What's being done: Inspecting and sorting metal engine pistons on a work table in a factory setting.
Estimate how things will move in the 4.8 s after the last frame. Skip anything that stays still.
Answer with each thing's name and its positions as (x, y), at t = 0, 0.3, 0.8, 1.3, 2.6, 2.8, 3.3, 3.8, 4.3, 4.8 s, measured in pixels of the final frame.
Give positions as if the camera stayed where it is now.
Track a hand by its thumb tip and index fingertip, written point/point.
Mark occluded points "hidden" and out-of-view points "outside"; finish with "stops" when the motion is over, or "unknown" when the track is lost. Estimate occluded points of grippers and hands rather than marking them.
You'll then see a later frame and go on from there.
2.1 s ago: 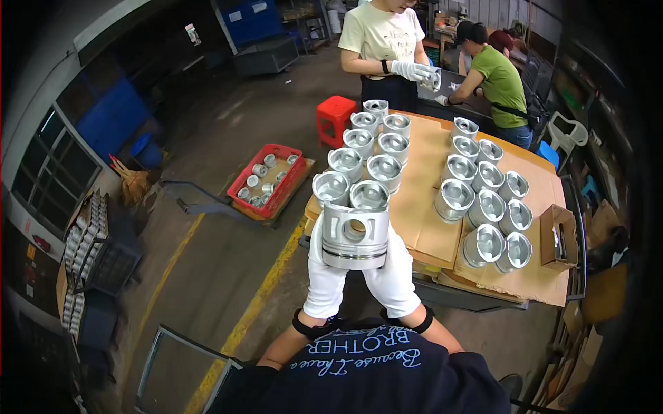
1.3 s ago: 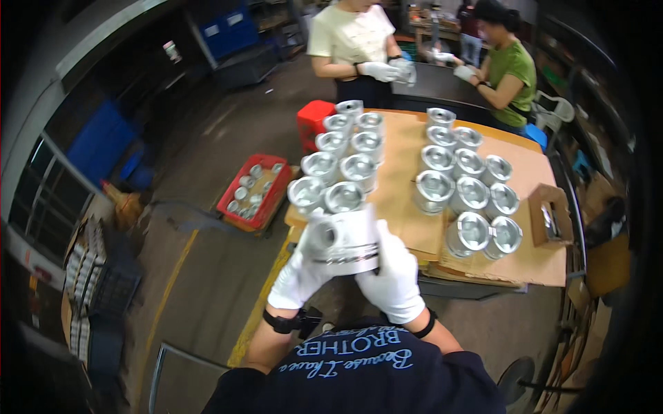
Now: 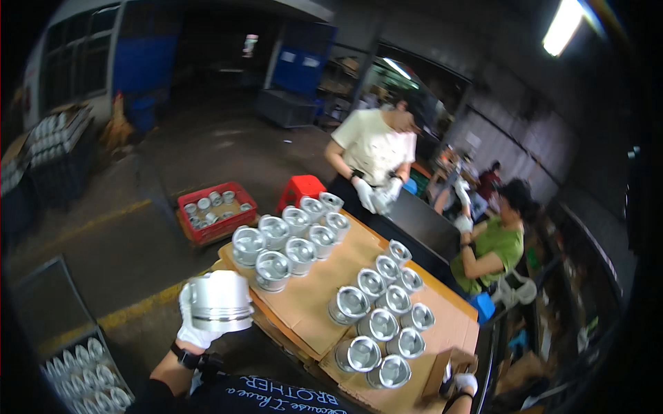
silver metal piston: (221, 302) (219, 291) (175, 242) (164, 231) (176, 219) (180, 217) (198, 211) (190, 162) (190, 162) hidden
black marker pen: hidden hidden (222, 283) (173, 279) (188, 235) (219, 226) (254, 258) (221, 226) (203, 197) (267, 282)
left hand: (185, 276)/(228, 274) (181, 266)/(221, 265) (151, 222)/(185, 227) (142, 209)/(165, 205) (158, 202)/(164, 193) (168, 201)/(177, 203) (186, 198)/(198, 199) (208, 188)/(213, 187) (211, 172)/(216, 174) (254, 248)/(263, 259)
right hand: (455, 375)/(461, 370) (457, 286)/(463, 278) (235, 307)/(238, 301) (177, 294)/(182, 293) (209, 264)/(200, 247) (232, 250)/(233, 235) (255, 271)/(259, 271) (223, 243)/(234, 235) (205, 226)/(212, 213) (270, 299)/(265, 294)

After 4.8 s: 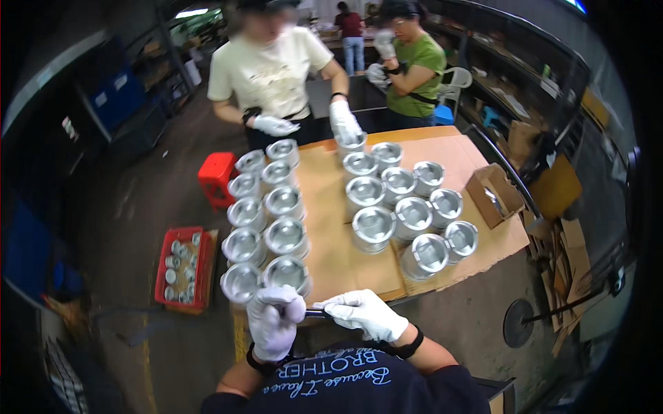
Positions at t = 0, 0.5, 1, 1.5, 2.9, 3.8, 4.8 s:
silver metal piston: (426, 257) (426, 257) (424, 256) (422, 270) (293, 351) (349, 305) (340, 325)
black marker pen: (318, 313) (510, 193) (508, 200) (508, 200) hidden hidden hidden
left hand: (270, 304)/(287, 299) (301, 302)/(278, 275) (302, 308)/(282, 280) (316, 310)/(296, 282) (250, 365)/(291, 341) (338, 345)/(322, 324) (337, 366)/(304, 336)
right hand: (330, 310)/(318, 308) (510, 205)/(514, 194) (416, 281)/(420, 264) (414, 294)/(419, 285) (303, 361)/(301, 340) (357, 269)/(334, 283) (348, 278)/(317, 300)

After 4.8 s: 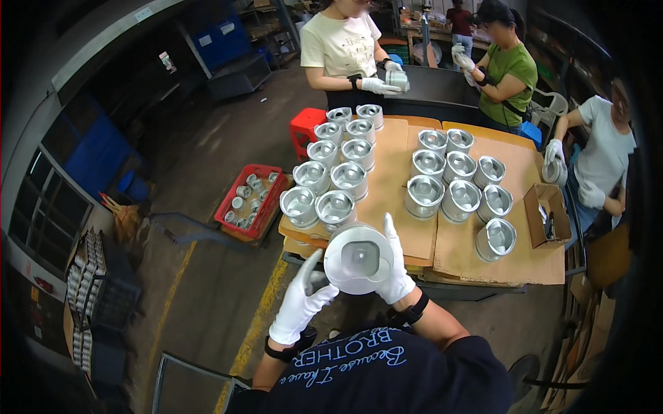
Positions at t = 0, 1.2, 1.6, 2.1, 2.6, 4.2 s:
silver metal piston: (358, 259) (326, 258) (352, 259) (355, 266) (348, 265) (332, 283)
left hand: (337, 290)/(324, 255) (325, 264)/(296, 235) (345, 275)/(310, 233) (364, 287)/(314, 236) (357, 280)/(313, 237) (351, 312)/(306, 256)
right hand: (382, 219)/(349, 228) (343, 281)/(360, 234) (359, 262)/(371, 229) (368, 266)/(361, 253) (362, 273)/(385, 230) (334, 273)/(332, 232)

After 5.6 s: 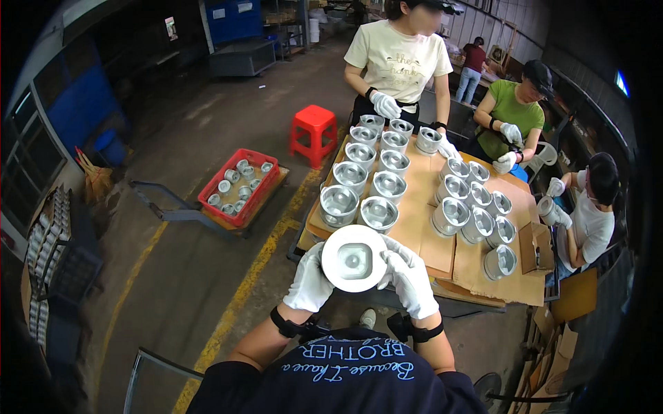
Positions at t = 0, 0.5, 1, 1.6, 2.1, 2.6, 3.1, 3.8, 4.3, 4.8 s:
silver metal piston: (354, 259) (377, 255) (402, 258) (397, 260) (379, 242) (368, 262) (407, 257) (426, 243) (415, 232) (418, 231)
left hand: (339, 262)/(347, 247) (359, 246)/(366, 236) (388, 237)/(398, 233) (373, 233)/(388, 231) (361, 233)/(375, 226) (376, 263)/(373, 236) (368, 231)/(390, 241) (376, 236)/(374, 223) (382, 253)/(383, 234) (414, 261)/(419, 244)
right hand: (384, 254)/(379, 240) (408, 253)/(400, 232) (435, 256)/(425, 243) (422, 230)/(399, 231) (392, 252)/(406, 218) (359, 289)/(394, 233) (432, 237)/(417, 239) (417, 248)/(425, 240) (430, 229)/(440, 218) (432, 227)/(436, 223)

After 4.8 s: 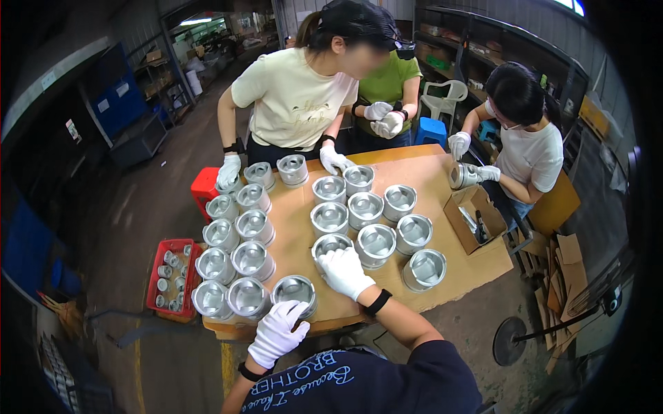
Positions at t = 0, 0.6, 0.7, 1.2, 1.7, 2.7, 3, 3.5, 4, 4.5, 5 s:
silver metal piston: (333, 254) (329, 254) (330, 255) (335, 265) (298, 321) (288, 324) (289, 323) (252, 351) (244, 352) (251, 344) (268, 340)
left hand: (307, 324)/(304, 306) (303, 319)/(301, 308) (304, 318)/(302, 308) (307, 319)/(306, 304) (291, 363)/(274, 308) (297, 361)/(253, 317) (292, 358)/(269, 323) (241, 343)/(274, 331) (240, 347)/(267, 332) (246, 349)/(254, 325) (262, 341)/(227, 321)
right hand: (324, 269)/(327, 264) (325, 267)/(324, 265) (326, 267)/(325, 266) (338, 293)/(331, 287) (320, 336)/(309, 306) (309, 302)/(285, 297) (313, 277)/(286, 286) (298, 351)/(280, 316) (283, 378)/(272, 334) (289, 367)/(280, 324) (297, 346)/(281, 309)

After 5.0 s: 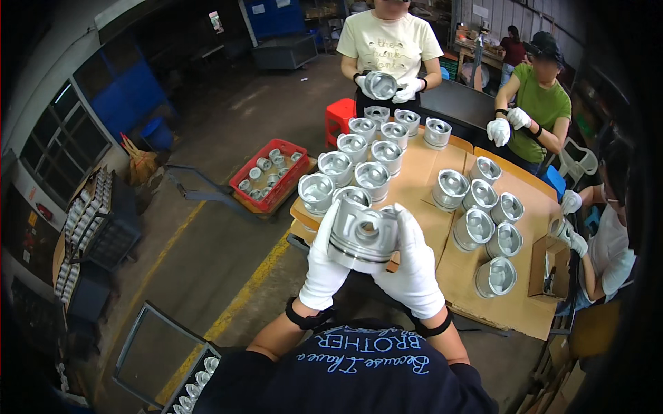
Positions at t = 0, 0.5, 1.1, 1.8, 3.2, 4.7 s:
silver metal piston: (364, 237) (377, 247) (397, 242) (409, 269) (408, 240) (453, 217)
black marker pen: hidden hidden hidden hidden (448, 275) (472, 249)
left hand: (355, 237)/(336, 204) (365, 253)/(344, 207) (378, 263)/(374, 209) (406, 246)/(427, 268) (426, 231)/(427, 241) (462, 222)/(457, 223)
right hand: (378, 260)/(401, 211) (371, 272)/(414, 229) (390, 274)/(430, 228) (467, 300)/(484, 252) (445, 290)/(447, 292) (472, 265)/(473, 265)

